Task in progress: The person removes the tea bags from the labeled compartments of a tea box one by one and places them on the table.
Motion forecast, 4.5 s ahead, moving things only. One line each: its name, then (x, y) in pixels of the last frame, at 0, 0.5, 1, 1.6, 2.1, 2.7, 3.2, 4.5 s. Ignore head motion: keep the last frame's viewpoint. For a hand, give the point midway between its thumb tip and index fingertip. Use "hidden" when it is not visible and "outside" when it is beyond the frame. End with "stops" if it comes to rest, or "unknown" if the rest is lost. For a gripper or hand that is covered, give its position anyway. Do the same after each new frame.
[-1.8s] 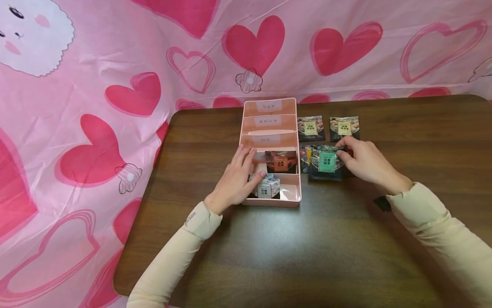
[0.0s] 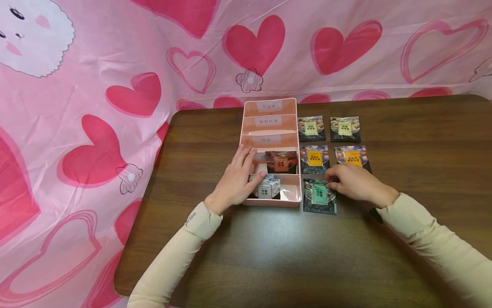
right hand: (327, 186) (325, 184) (325, 183) (321, 179) (310, 161) (292, 154) (292, 157) (288, 165)

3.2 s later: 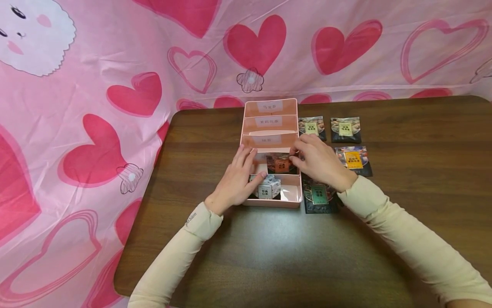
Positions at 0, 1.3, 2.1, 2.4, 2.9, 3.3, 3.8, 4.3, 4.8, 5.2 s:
red-label tea bag: (282, 165) (280, 167) (280, 167) (280, 167) (280, 167) (281, 166) (281, 164) (283, 158) (286, 153) (287, 150)
right hand: (293, 158) (288, 166) (288, 167) (289, 167) (289, 165) (289, 164) (291, 162) (294, 154) (298, 147) (301, 142)

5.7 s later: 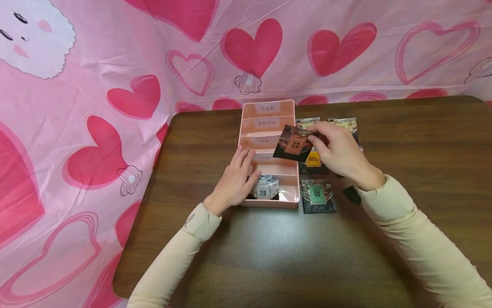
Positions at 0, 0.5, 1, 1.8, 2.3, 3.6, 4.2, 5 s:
red-label tea bag: (294, 144) (309, 145) (331, 147) (356, 152) (361, 161) (361, 187) (360, 189) (361, 195)
right hand: (310, 134) (325, 135) (347, 138) (374, 143) (377, 151) (373, 175) (369, 177) (369, 184)

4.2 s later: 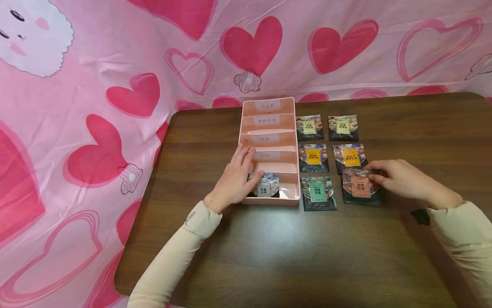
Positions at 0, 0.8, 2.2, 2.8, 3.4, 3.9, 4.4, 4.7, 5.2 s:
right hand: (369, 175) (370, 182) (369, 185) (369, 184) (370, 184) (371, 184) (371, 184) (371, 183) (346, 173)

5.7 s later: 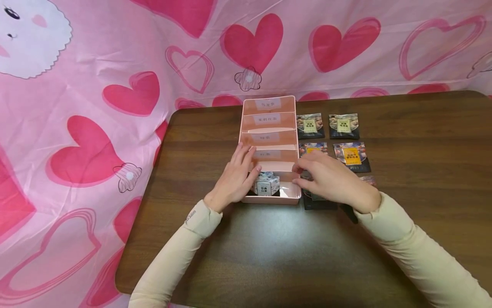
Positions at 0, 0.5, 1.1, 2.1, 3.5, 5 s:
white tea bag: (265, 186) (265, 186) (265, 188) (271, 187) (304, 154) (388, 141)
right hand: (296, 180) (276, 184) (272, 189) (280, 183) (319, 141) (405, 124)

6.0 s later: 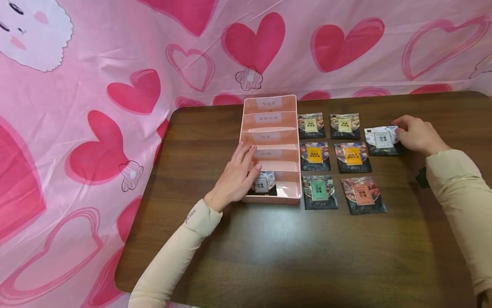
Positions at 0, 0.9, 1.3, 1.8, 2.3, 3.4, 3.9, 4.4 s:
right hand: (399, 124) (402, 125) (403, 126) (371, 122) (300, 159) (274, 178) (274, 185) (268, 185)

